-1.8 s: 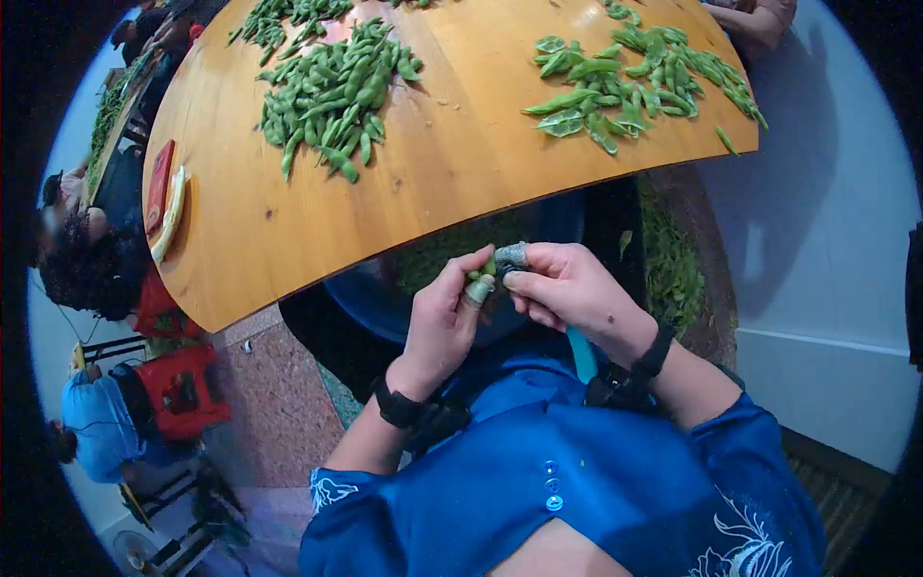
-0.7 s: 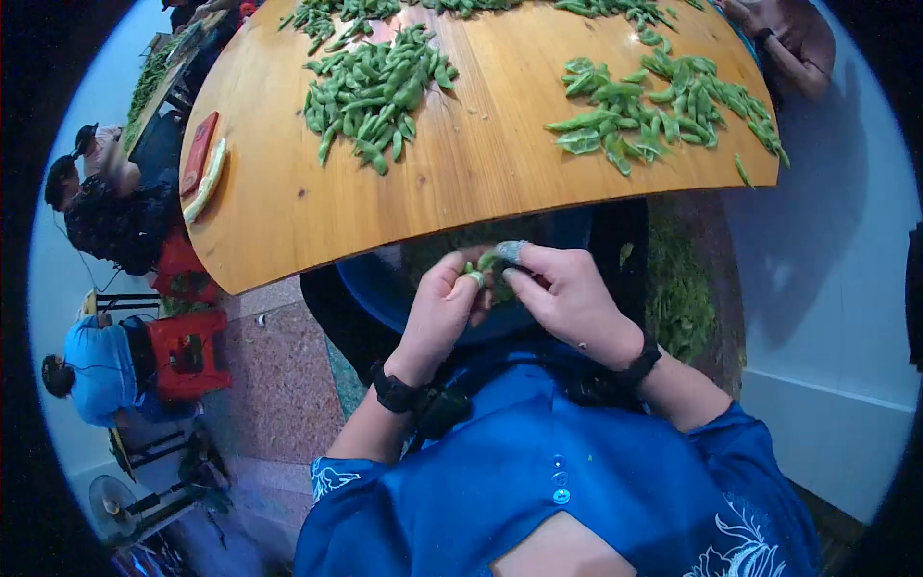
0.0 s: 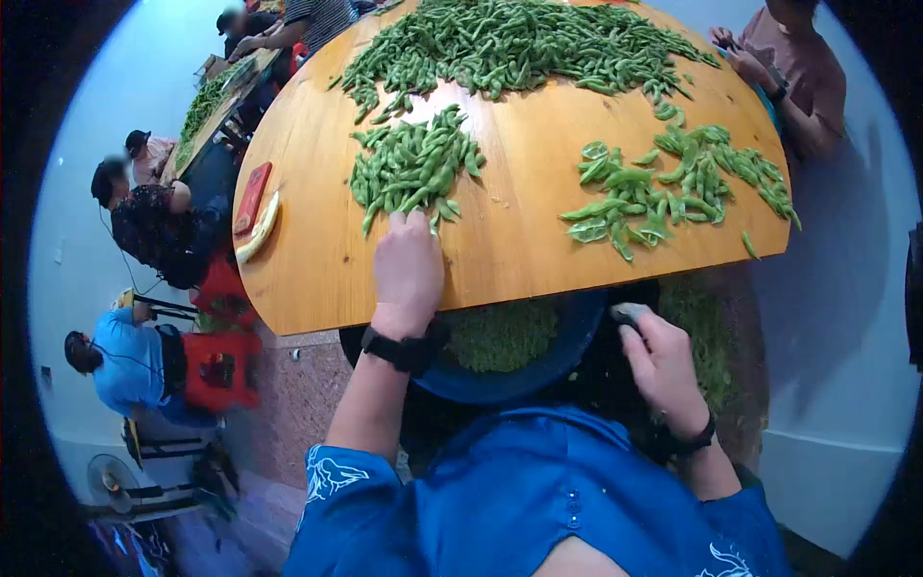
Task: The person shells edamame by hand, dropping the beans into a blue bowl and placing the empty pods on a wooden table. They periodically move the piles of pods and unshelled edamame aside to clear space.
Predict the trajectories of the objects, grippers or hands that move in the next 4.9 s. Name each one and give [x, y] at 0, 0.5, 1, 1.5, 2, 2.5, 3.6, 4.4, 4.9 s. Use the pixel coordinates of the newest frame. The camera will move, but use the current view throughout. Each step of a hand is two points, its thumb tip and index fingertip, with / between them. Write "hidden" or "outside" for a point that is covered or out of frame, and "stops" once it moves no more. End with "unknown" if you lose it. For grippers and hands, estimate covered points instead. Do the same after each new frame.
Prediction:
green edamame pod: hidden [512, 302] [512, 318] [509, 313] [510, 310] [510, 318] [514, 309] [503, 317] [495, 335]
left hand: [431, 232]/[419, 232] [507, 319]/[507, 292] [506, 331]/[517, 308] [497, 319]/[510, 297] [508, 325]/[507, 295] [499, 321]/[509, 304] [511, 326]/[510, 287] [510, 325]/[512, 303] [501, 339]/[523, 322]
right hand: [628, 328]/[623, 307] [530, 325]/[519, 334] [535, 331]/[521, 335] [531, 327]/[518, 330] [526, 337]/[514, 342] [529, 333]/[514, 322] [526, 335]/[512, 323] [523, 336]/[511, 321] [516, 347]/[503, 331]

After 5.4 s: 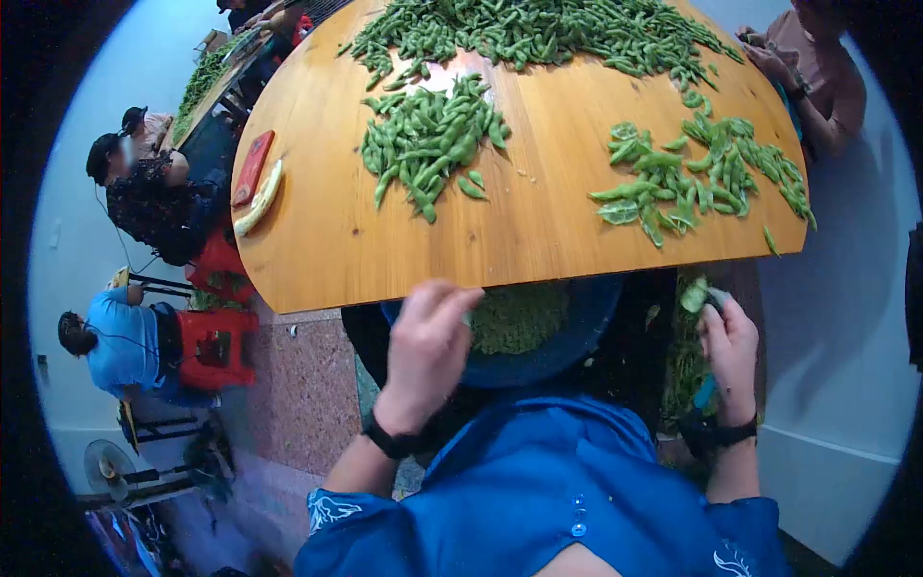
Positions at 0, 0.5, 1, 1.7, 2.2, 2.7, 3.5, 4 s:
small knife with turquoise handle: [707, 389] [670, 383] [625, 378] [614, 384] [610, 391] [598, 407] [693, 393] [624, 366]
green edamame pod: [425, 209] [468, 217] [551, 288] [547, 300] [539, 302] [527, 319] hidden hidden
green edamame pod: [470, 189] [470, 189] [470, 189] [470, 189] [470, 189] [470, 189] [477, 191] [546, 272]
left hand: [463, 321]/[477, 294] [446, 235]/[464, 217] [536, 311]/[555, 259] [538, 315]/[557, 281] [539, 310]/[553, 287] [529, 320]/[545, 317] [463, 199]/[470, 188] [543, 285]/[546, 263]
right hand: [704, 309]/[698, 295] [645, 311]/[629, 287] [575, 309]/[562, 318] [575, 314]/[560, 316] [562, 325]/[545, 316] [552, 336]/[535, 316] [671, 320]/[664, 303] [576, 296]/[564, 305]

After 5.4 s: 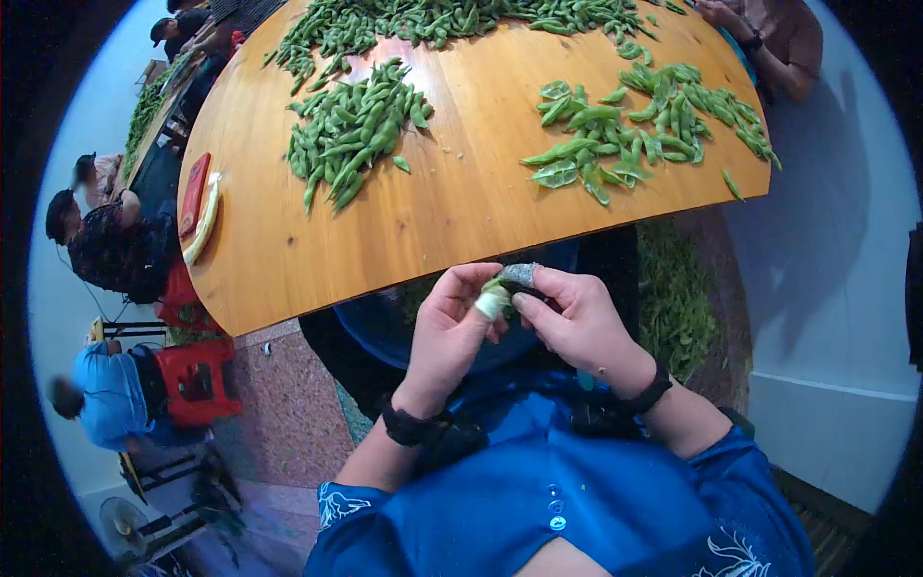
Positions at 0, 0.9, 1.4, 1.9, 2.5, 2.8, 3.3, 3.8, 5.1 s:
small knife with turquoise handle: hidden [698, 366] [625, 366] [585, 375] [577, 373] [576, 365] [566, 374] hidden [667, 362]
green edamame pod: [348, 193] [348, 193] [373, 200] [490, 289] [487, 296] [488, 299] [495, 282] [494, 289] hidden
left hand: [491, 293]/[500, 272] [396, 272]/[390, 253] [368, 215]/[362, 211] [487, 313]/[492, 262] [484, 313]/[493, 272] [469, 299]/[492, 273] [462, 293]/[482, 277] [492, 300]/[493, 269] [356, 174]/[348, 163]
right hand: [520, 304]/[503, 287] [685, 283]/[681, 265] [579, 288]/[562, 262] [515, 307]/[508, 321] [516, 307]/[510, 319] [515, 303]/[501, 309] [514, 300]/[499, 279] [511, 307]/[519, 300] [646, 291]/[634, 262]

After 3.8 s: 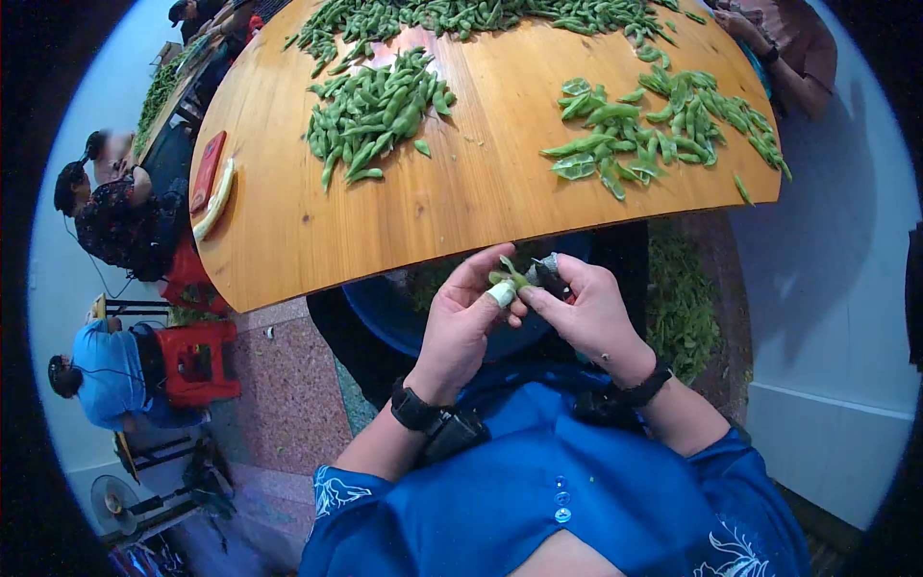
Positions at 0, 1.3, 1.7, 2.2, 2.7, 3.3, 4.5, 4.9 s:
small knife with turquoise handle: hidden [675, 358] [600, 329] [601, 357] [587, 365] [577, 353] [578, 349] [582, 356]
green edamame pod: hidden hidden [498, 220] [509, 278] [507, 283] [501, 273] [503, 278] [490, 275]
left hand: [507, 285]/[509, 255] [376, 155]/[369, 144] [491, 243]/[492, 197] [504, 299]/[511, 255] [513, 294]/[521, 270] [486, 279]/[500, 251] [501, 283]/[504, 264] [482, 277]/[493, 269]
right hand: [525, 292]/[533, 286] [657, 286]/[646, 257] [537, 251]/[518, 249] [536, 291]/[530, 307] [531, 298]/[522, 303] [530, 278]/[518, 284] [524, 291]/[511, 294] [515, 294]/[501, 293]

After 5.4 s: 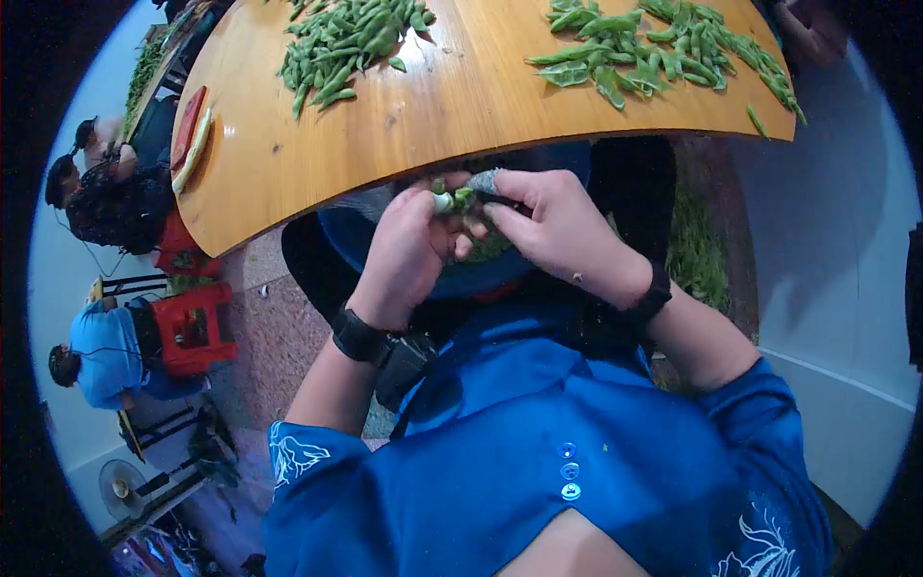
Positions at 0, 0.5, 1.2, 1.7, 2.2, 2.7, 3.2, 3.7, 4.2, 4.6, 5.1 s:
small knife with turquoise handle: [578, 281] [577, 280] hidden hidden hidden [587, 207] [585, 223] [580, 253] [588, 285] [581, 284] [572, 284]
green edamame pod: [460, 196] [470, 187] [457, 177] [618, 166] hidden hidden hidden hidden hidden hidden hidden
green edamame pod: [339, 97] [339, 97] [339, 97] [339, 97] [335, 82] [373, 82] [462, 126] [479, 154] [481, 194] [472, 190] [473, 198]
left hand: [440, 191]/[467, 181] [451, 209]/[472, 190] [439, 212]/[443, 185] [413, 224]/[420, 192] [327, 88]/[317, 81] [363, 98]/[358, 80] [456, 157]/[460, 90] [476, 177]/[483, 135] [465, 194]/[492, 173] [475, 197]/[478, 172] [453, 188]/[484, 180]
right hand: [491, 209]/[475, 199] [499, 206]/[482, 201] [485, 192]/[478, 178] [650, 185]/[641, 159] [620, 183]/[609, 163] [497, 111]/[478, 114] [491, 136]/[485, 157] [510, 160]/[484, 163] [509, 200]/[501, 206] [499, 200]/[489, 187] [501, 195]/[488, 195]

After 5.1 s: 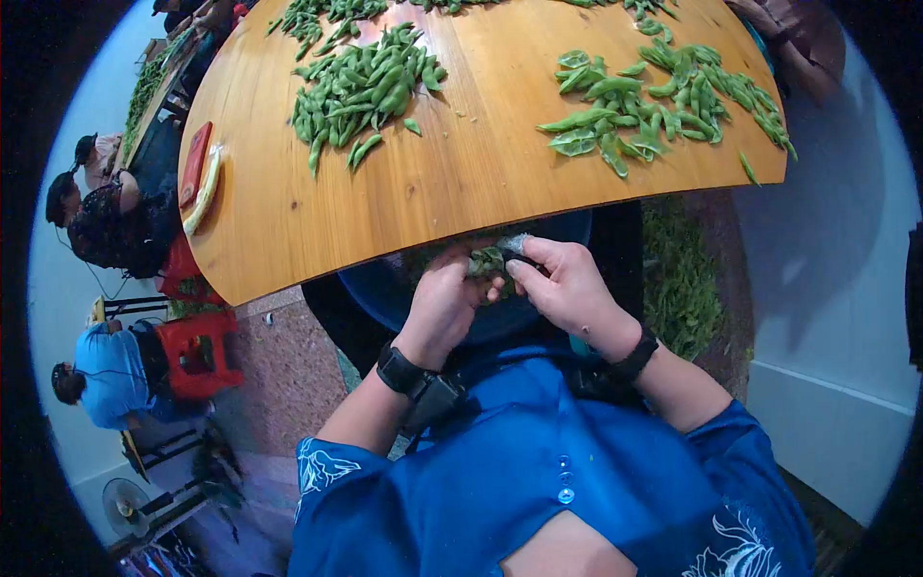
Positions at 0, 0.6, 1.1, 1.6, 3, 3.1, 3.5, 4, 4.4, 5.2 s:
small knife with turquoise handle: [577, 343] [669, 349] hidden hidden hidden [641, 357] [578, 318] [610, 315] [642, 320] hidden
green edamame pod: [487, 261] [638, 253] hidden hidden hidden hidden hidden hidden hidden hidden
empty edamame husk: hidden hidden hidden hidden hidden [481, 255] [532, 250] [578, 245] [624, 247] hidden
left hand: [469, 252]/[497, 244] [468, 270]/[469, 251] [504, 240]/[503, 225] [480, 250]/[484, 239] [471, 266]/[468, 241] [485, 271]/[486, 243] [489, 292]/[499, 255] [493, 280]/[492, 252] [572, 280]/[579, 268] [562, 317]/[556, 308]
right hand: [515, 266]/[503, 263] [648, 269]/[645, 252] [688, 318]/[688, 316] [682, 319]/[682, 316] [637, 308]/[636, 296] [597, 300]/[595, 285] [529, 256]/[532, 263] [579, 238]/[575, 245] [627, 242]/[620, 245] [596, 301]/[598, 287]

